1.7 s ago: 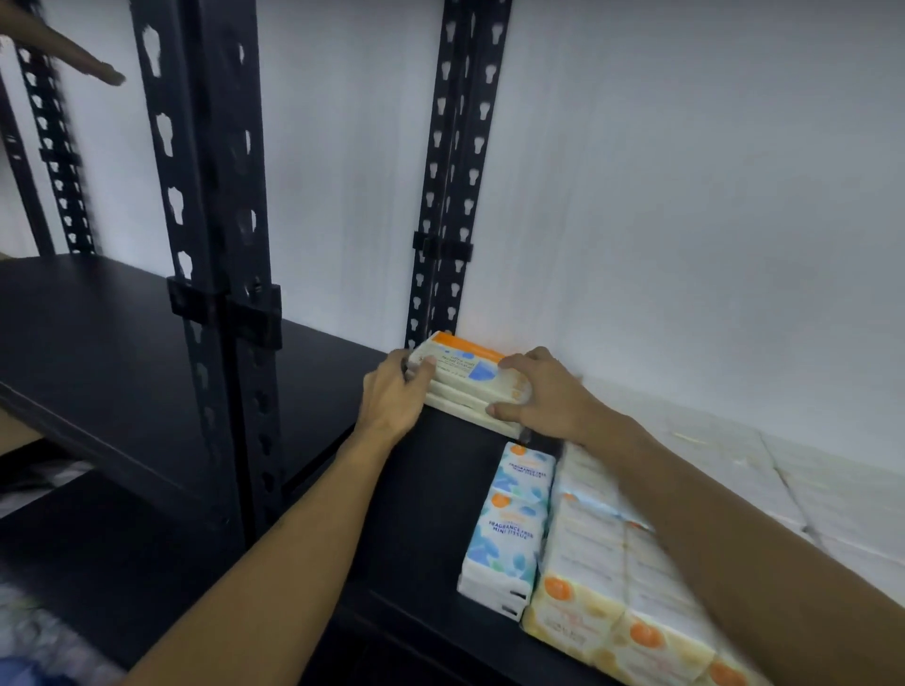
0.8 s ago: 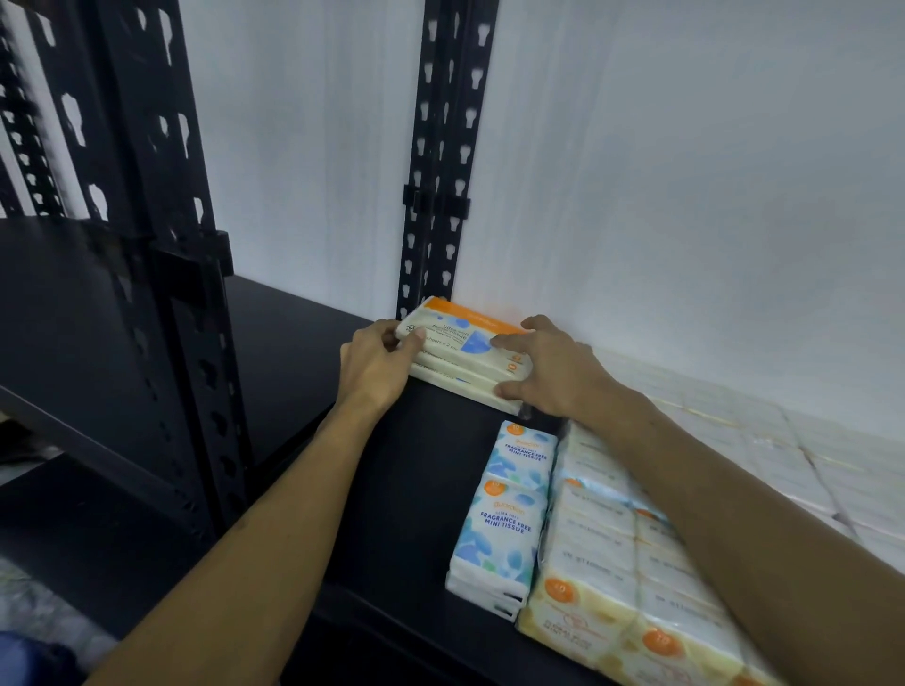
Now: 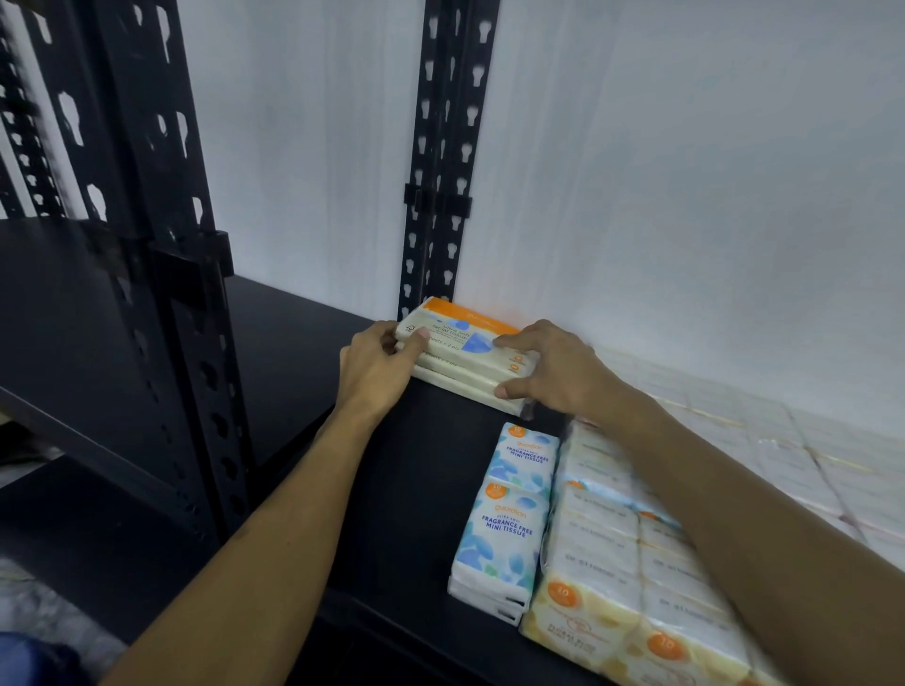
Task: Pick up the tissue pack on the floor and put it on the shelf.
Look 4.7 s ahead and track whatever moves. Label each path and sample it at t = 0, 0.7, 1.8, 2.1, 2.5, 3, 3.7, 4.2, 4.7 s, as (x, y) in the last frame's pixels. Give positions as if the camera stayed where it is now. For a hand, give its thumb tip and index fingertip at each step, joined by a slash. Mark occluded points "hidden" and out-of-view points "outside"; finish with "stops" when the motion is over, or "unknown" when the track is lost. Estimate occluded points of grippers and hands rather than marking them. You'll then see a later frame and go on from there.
left hand: (420, 326)/(411, 327) (423, 331)/(406, 320) (875, 646)/(788, 478) outside/(873, 583) outside/(871, 568) outside/(854, 543) outside (820, 481)/(770, 424) (812, 478)/(760, 421)
right hand: (494, 389)/(497, 339) (495, 390)/(496, 341) outside outside outside outside outside outside outside

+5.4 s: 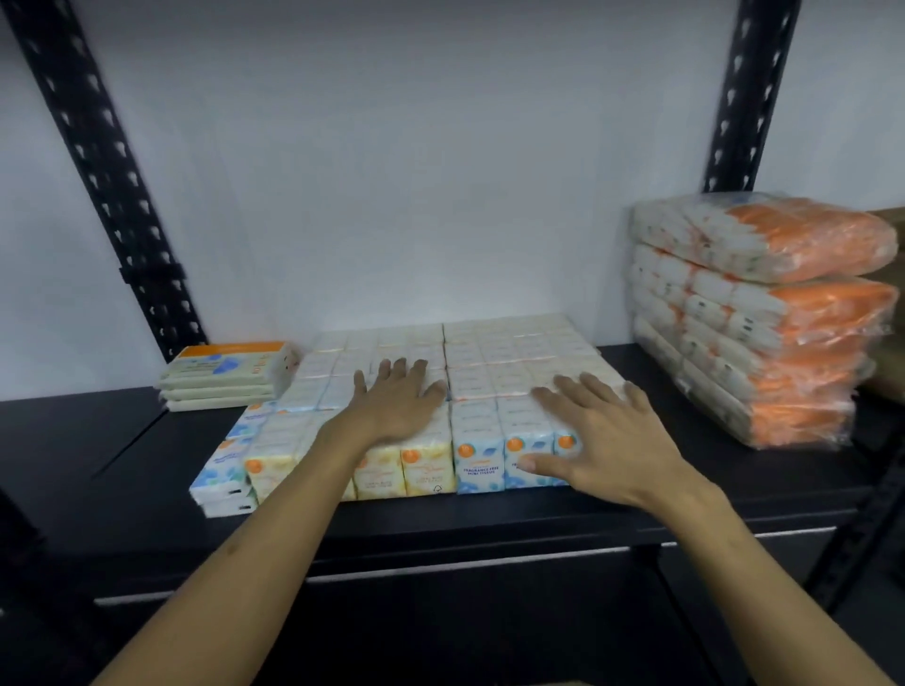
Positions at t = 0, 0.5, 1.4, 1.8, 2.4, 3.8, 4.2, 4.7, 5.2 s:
stack of orange and white tissue packs: (759, 318) (759, 318) hidden hidden (736, 316) (789, 311) (785, 321) (785, 321) hidden
left hand: (439, 379)/(421, 355) (465, 344)/(442, 332) unknown
right hand: (522, 457)/(537, 381) (579, 413)/(597, 342) unknown

